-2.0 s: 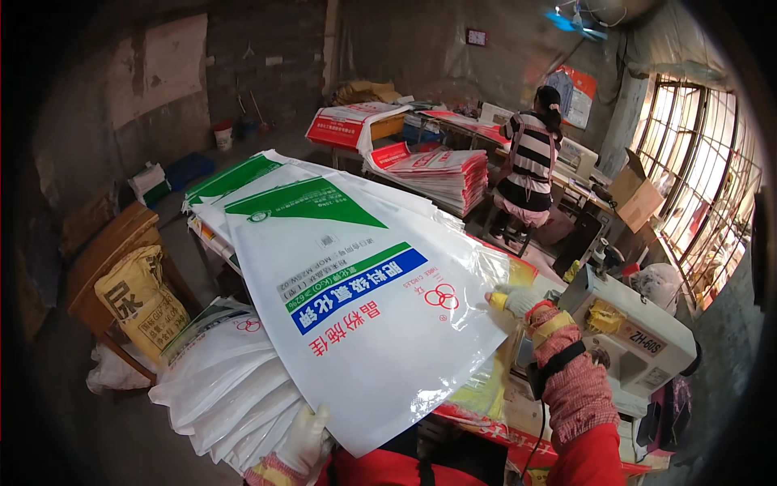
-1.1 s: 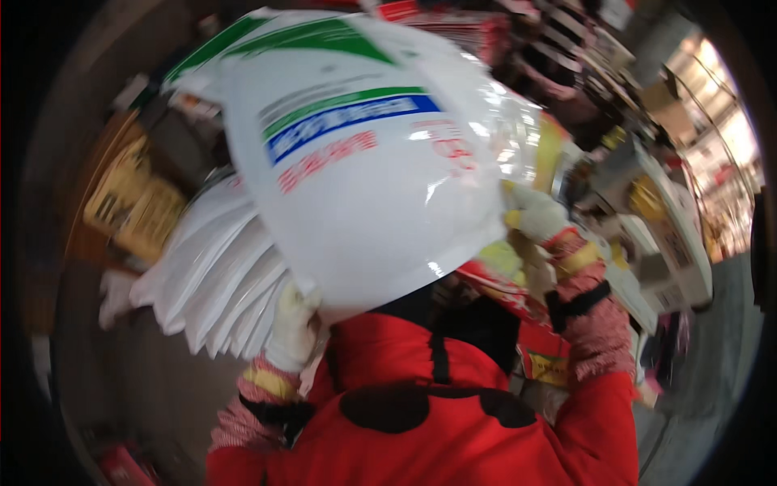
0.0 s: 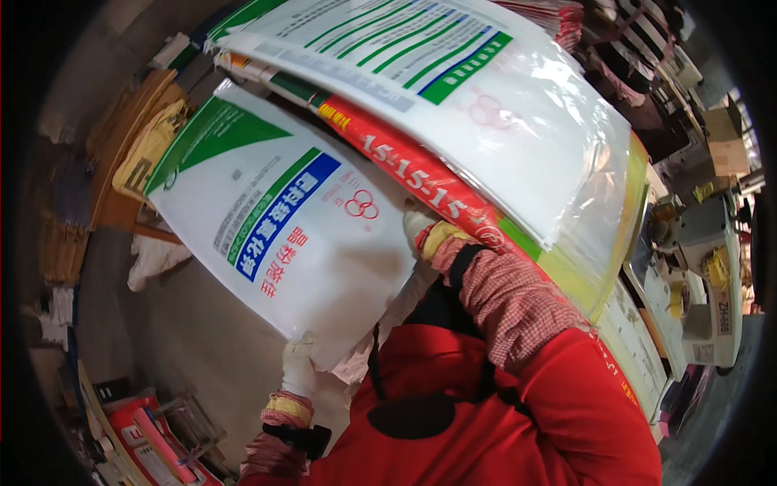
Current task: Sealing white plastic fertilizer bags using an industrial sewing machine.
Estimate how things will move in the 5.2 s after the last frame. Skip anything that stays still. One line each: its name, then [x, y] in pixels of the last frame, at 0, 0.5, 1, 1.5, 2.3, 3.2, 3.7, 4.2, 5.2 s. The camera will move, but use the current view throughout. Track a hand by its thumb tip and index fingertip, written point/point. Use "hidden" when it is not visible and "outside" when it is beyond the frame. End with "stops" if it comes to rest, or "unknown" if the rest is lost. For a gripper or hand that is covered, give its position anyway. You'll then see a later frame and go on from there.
white fertilizer bag with green and blue print: [443, 79] [443, 79] [443, 79] [443, 79] [442, 58] [436, 96] [420, 152] [410, 150] [466, 157]
left hand: [308, 337]/[315, 338] [307, 322]/[309, 311] [300, 304]/[276, 288] [539, 248]/[519, 232] [563, 131]/[543, 116] [411, 337]/[416, 337] [649, 143]/[676, 144] [631, 138]/[640, 137] [691, 115]/[686, 109]
right hand: [405, 237]/[405, 223] [457, 311]/[448, 304] [580, 193]/[583, 190] [594, 180]/[580, 185] [556, 165]/[557, 160] [578, 154]/[578, 152] [582, 128]/[587, 113] [567, 193]/[525, 153] [632, 301]/[649, 297]

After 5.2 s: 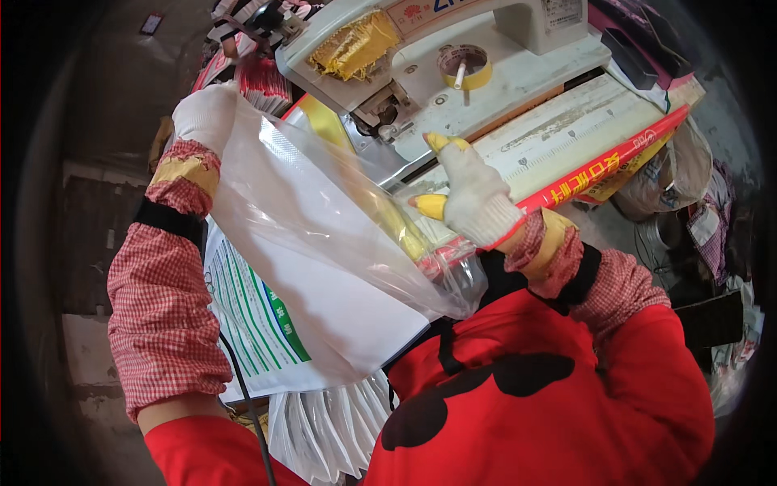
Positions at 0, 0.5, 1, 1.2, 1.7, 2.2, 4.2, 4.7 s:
white fertilizer bag with green and blue print: [297, 286] [302, 289] [356, 301] [376, 288] [354, 277] [337, 227] [319, 225] [313, 148]
left hand: [223, 97]/[225, 96] [232, 101]/[232, 100] [314, 119]/[315, 114] [335, 132]/[340, 124] [341, 137]/[347, 132] [308, 98]/[313, 90] [421, 379]/[417, 369] [373, 313]/[361, 288]
right hand: [414, 191]/[430, 146] [364, 250]/[360, 243] [383, 259]/[376, 247] [473, 254]/[475, 245] [469, 264]/[457, 228] [410, 195]/[408, 185] [417, 200]/[420, 192] [396, 223]/[399, 208]

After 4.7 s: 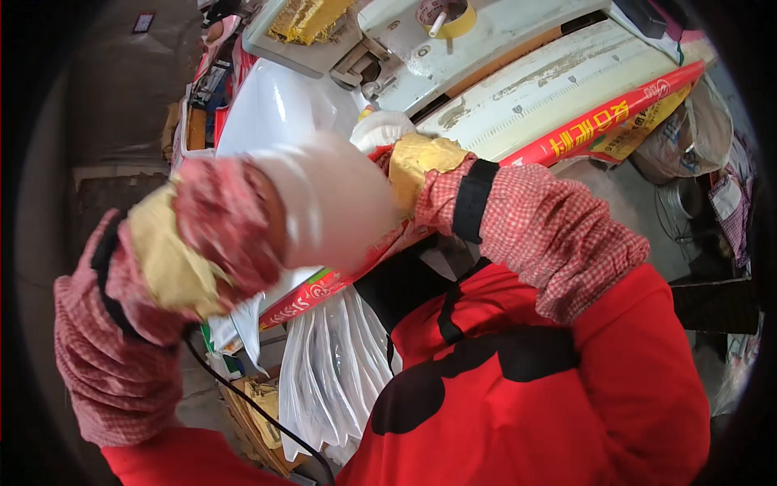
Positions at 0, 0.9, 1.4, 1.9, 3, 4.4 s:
white fertilizer bag with green and blue print: [279, 115] [285, 189] [276, 172] [263, 162] [228, 130] [267, 221]
left hand: [346, 274]/[333, 249] [353, 306]/[358, 290] [316, 265]/[312, 261] [357, 276]/[362, 262] [355, 135]/[355, 132] [218, 299]/[221, 293]
right hand: [387, 181]/[391, 166] [367, 112]/[383, 132] [367, 109]/[365, 129] [374, 107]/[346, 130] [361, 133]/[363, 136] [359, 330]/[357, 312]

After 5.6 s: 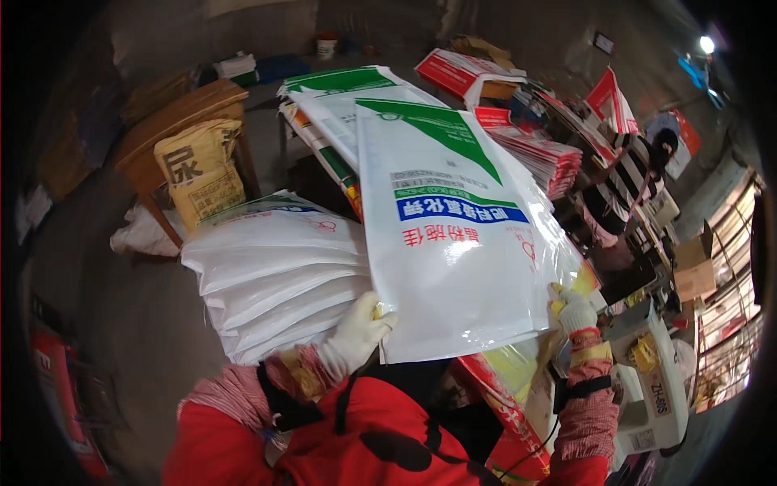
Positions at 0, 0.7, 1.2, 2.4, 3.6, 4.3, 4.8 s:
white fertilizer bag with green and blue print: [455, 225] [269, 179] [293, 253] [286, 231] stops
white fertilizer bag with green and blue print: [346, 109] [346, 109] [346, 109] [346, 109] [481, 209] [469, 191] [465, 213]
left hand: [394, 318]/[391, 307] [198, 271]/[203, 265] [264, 343]/[262, 357] [262, 352]/[241, 344] [514, 307]/[514, 298] [512, 233]/[507, 232] [471, 231]/[469, 223]
right hand: [551, 301]/[555, 286] [358, 241]/[361, 226] [377, 290]/[379, 278] [528, 299]/[542, 289] [539, 303]/[526, 314] [552, 287]/[556, 295] [550, 265]/[535, 259]

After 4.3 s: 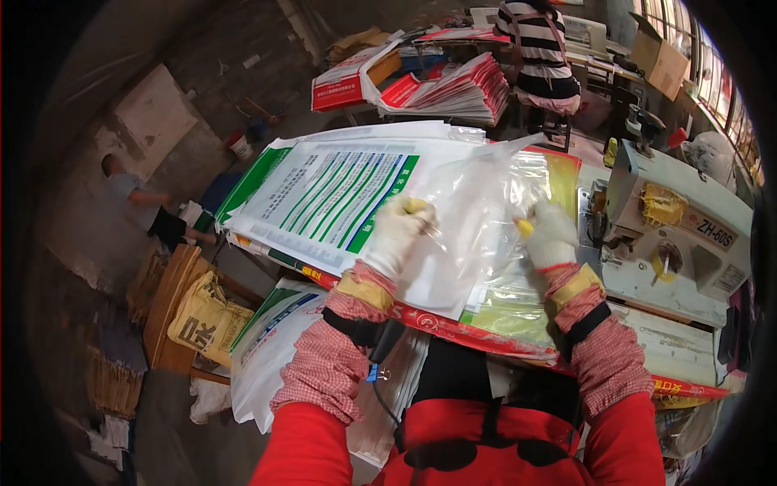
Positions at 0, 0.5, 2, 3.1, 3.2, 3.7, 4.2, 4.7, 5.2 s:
white fertilizer bag with green and blue print: [370, 207] [371, 232] [433, 237] [485, 287] [482, 283] [544, 346] [584, 335] [575, 319] [541, 253]
left hand: [433, 208]/[429, 211] [378, 249]/[371, 245] [516, 85]/[519, 82] [548, 115]/[541, 114] [543, 105]/[539, 104] [563, 200]/[561, 197] [568, 218]/[571, 220] [557, 218]/[558, 215] [567, 166]/[567, 159]
right hand: [520, 216]/[533, 216] [496, 201]/[488, 202] [405, 303]/[409, 301] [536, 294]/[533, 290] [528, 298]/[531, 300] [552, 353]/[550, 344] [572, 376]/[581, 355] [578, 377]/[586, 350] [580, 263]/[573, 249]

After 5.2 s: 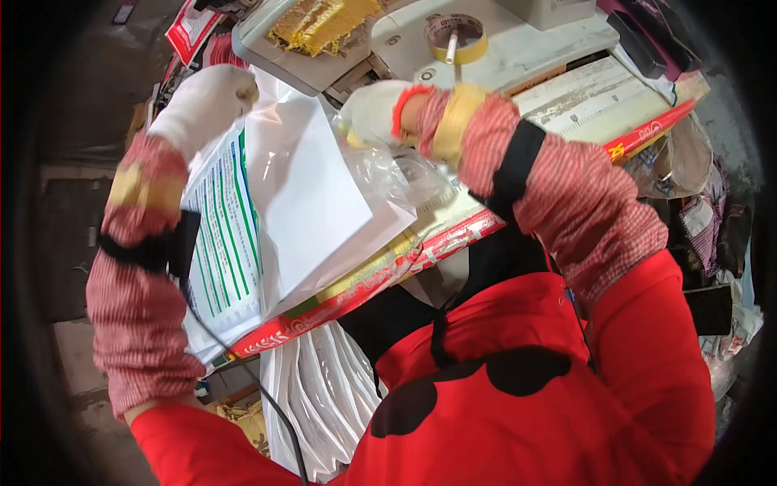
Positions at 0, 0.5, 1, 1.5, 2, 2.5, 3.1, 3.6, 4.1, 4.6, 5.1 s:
white fertilizer bag with green and blue print: [279, 213] [265, 249] [272, 202] [286, 221] [243, 196] [240, 190] [265, 209] [235, 245] [220, 197] [190, 180] [184, 231]
left hand: [245, 102]/[244, 93] [396, 176]/[376, 170] [453, 350]/[431, 359] [428, 378]/[418, 366] [326, 361]/[319, 352] [363, 323]/[352, 306] [425, 360]/[417, 348] [320, 202]/[317, 170] [399, 294]/[386, 284] [321, 127]/[323, 126] [110, 273]/[76, 258]
right hand: [366, 141]/[352, 135] [353, 141]/[359, 136] [352, 240]/[358, 233] [366, 175]/[377, 163] [316, 217]/[330, 198] [362, 132]/[337, 155] [359, 139]/[353, 161] [332, 212]/[326, 214] [360, 181]/[363, 170] [336, 169]/[336, 132] [281, 199]/[282, 193]

